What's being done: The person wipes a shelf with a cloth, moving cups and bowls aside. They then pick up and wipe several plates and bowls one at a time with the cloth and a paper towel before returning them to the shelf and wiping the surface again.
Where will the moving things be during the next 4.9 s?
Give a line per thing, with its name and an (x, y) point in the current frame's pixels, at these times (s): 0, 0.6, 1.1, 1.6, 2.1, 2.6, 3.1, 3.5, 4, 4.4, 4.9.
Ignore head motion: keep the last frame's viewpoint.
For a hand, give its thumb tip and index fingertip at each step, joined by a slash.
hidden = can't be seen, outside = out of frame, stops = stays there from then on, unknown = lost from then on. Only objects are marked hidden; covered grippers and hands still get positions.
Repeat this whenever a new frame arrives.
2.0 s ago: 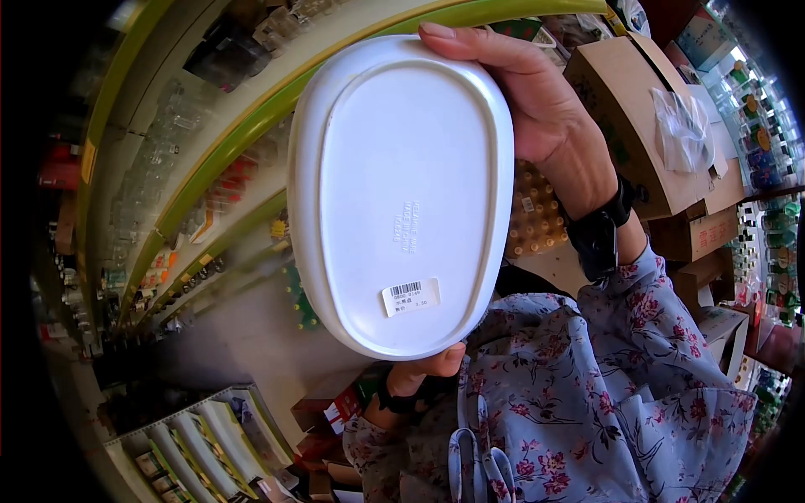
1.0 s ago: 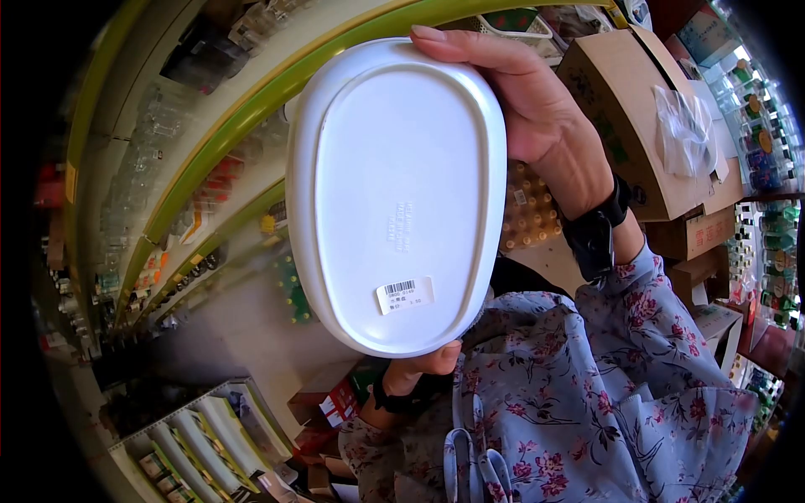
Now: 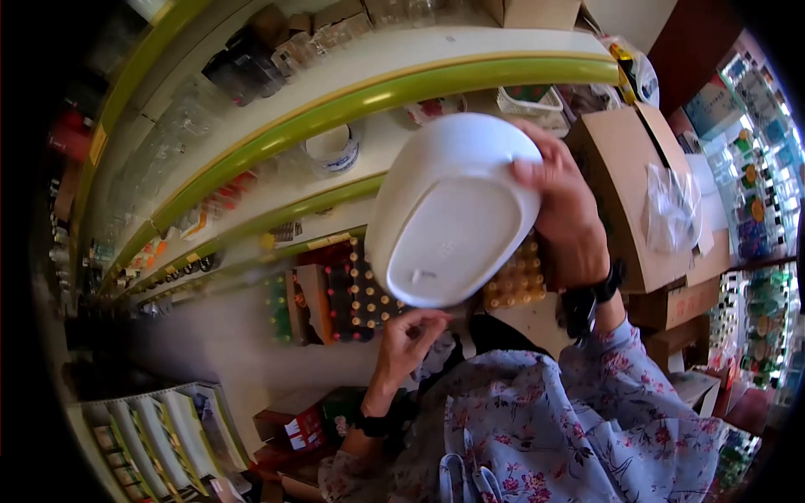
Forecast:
oval dish with pink roses: (453, 211) (412, 229) (391, 256) (375, 276) (390, 208) (409, 136) (387, 129) stops
oval dish with pink roses: (435, 108) (435, 108) (435, 108) (433, 109) (461, 161) (509, 199) (493, 219) (420, 223) (413, 222) (408, 239) (396, 241)
gray cloth: (436, 355) (434, 316) (419, 330) (398, 349) (394, 290) (412, 199) (422, 211) (428, 246) (375, 206) (364, 234) (362, 225)
left hand: (441, 328)/(444, 311) (417, 281)/(426, 277) (407, 306)/(416, 301) (387, 328)/(391, 323) (384, 260)/(381, 259) (401, 167)/(407, 171) (389, 178)/(404, 170) (426, 215)/(439, 193) (360, 166)/(360, 143) (350, 192)/(335, 173) (361, 188)/(337, 174)
right hand: (509, 173)/(480, 141) (447, 260)/(439, 236) (455, 143)/(455, 144) (449, 133)/(451, 127) (485, 199)/(477, 194) (532, 249)/(533, 232) (522, 264)/(522, 233) (468, 278)/(463, 219) (456, 271)/(445, 210) (449, 280)/(435, 231) (417, 230)/(409, 218)

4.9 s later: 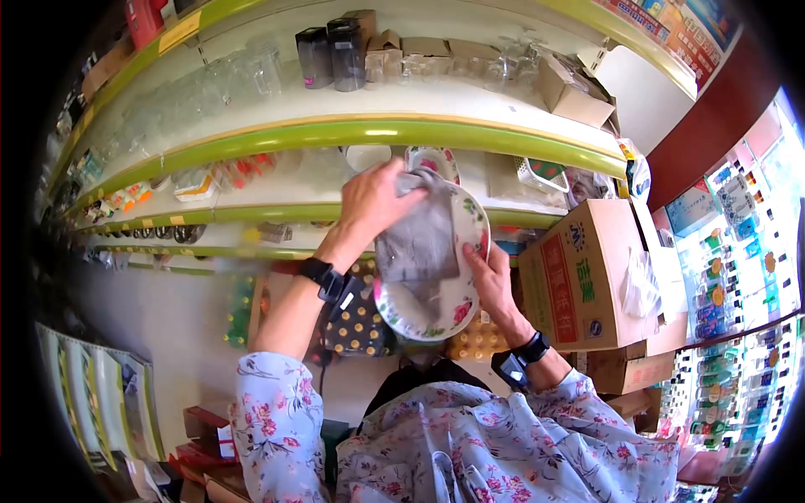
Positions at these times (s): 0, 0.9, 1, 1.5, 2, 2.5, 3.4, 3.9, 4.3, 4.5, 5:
oval dish with pink roses: (431, 260) (470, 225) (449, 240) (446, 250) (483, 205) (445, 210) (490, 199) (435, 238) (479, 243) (455, 275) (473, 233)
gray cloth: (416, 235) (367, 238) (406, 215) (417, 213) (446, 336) (421, 180) (452, 308) (395, 177) (431, 240) (425, 186) (440, 289)
left hand: (428, 202)/(408, 183) (380, 238)/(365, 226) (421, 235)/(404, 214) (446, 230)/(456, 211) (429, 317)/(436, 297) (439, 221)/(445, 191) (440, 300)/(440, 288) (400, 220)/(421, 215) (434, 267)/(431, 229) (429, 219)/(442, 217) (445, 278)/(443, 278)
right hand: (462, 253)/(455, 242) (503, 221)/(500, 205) (477, 231)/(474, 213) (471, 240)/(470, 222) (521, 207)/(517, 201) (481, 204)/(472, 199) (526, 209)/(521, 202) (467, 220)/(454, 214) (494, 224)/(479, 220) (472, 250)/(460, 247) (500, 226)/(494, 227)

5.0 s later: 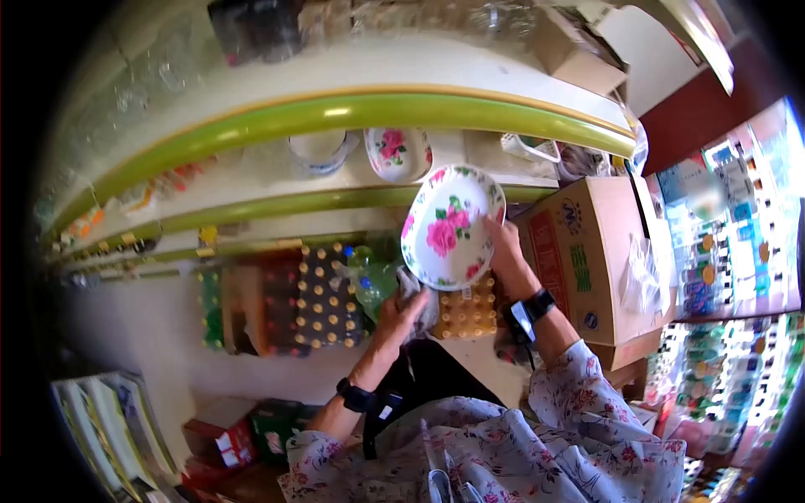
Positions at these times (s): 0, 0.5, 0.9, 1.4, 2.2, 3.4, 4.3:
oval dish with pink roses: (453, 226) (402, 146) (395, 144) (391, 142) (460, 113) stops
gray cloth: (418, 304) (386, 340) (370, 341) (388, 334) (387, 271) (424, 114) (407, 109)
left hand: (423, 294)/(420, 287) (382, 337)/(384, 335) (365, 335)/(367, 333) (384, 331)/(382, 330) (377, 272)/(374, 266) (435, 113)/(429, 100) (421, 104)/(405, 99)
right hand: (485, 215)/(478, 214) (431, 134)/(424, 124) (420, 152)/(420, 147) (413, 152)/(413, 147) (452, 145)/(448, 145) (477, 170)/(480, 158) (473, 173)/(475, 160)

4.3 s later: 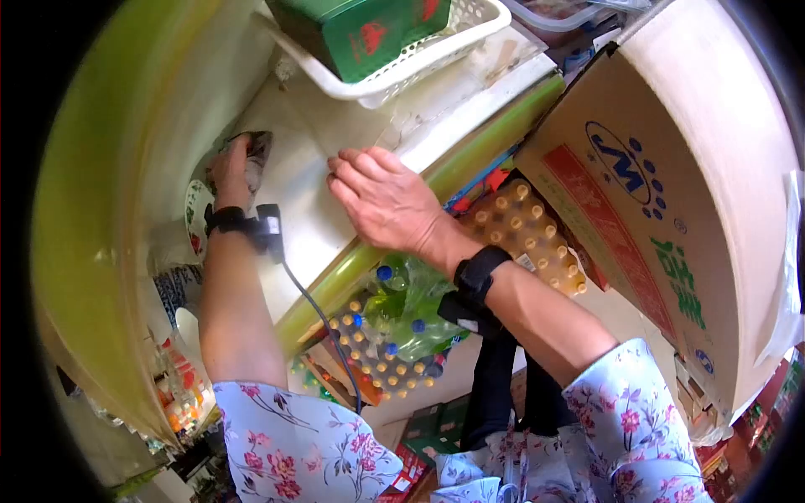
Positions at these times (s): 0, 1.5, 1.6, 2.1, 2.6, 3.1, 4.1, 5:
gray cloth: (249, 157) (261, 125) (247, 154) (265, 109) (255, 133) (266, 109) (341, 228) (369, 233)
left hand: (248, 141)/(242, 146) (262, 124)/(239, 124) (249, 147)/(229, 156) (267, 108)/(264, 85) (263, 121)/(242, 112) (271, 101)/(267, 80) (329, 249)/(352, 213) (367, 220)/(338, 198)
right hand: (354, 204)/(340, 179) (354, 207)/(345, 182) (355, 209)/(346, 182) (353, 208)/(346, 184) (355, 206)/(346, 182) (355, 207)/(347, 180) (407, 237)/(384, 215) (541, 318)/(530, 288)

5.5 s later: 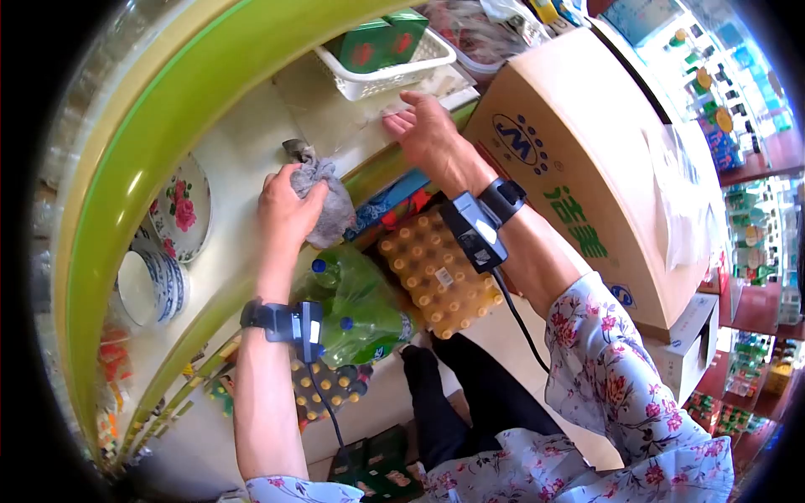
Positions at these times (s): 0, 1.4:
clear plastic sheet: (356, 119) (366, 95)
right hand: (400, 93)/(399, 107) (403, 71)/(399, 75)

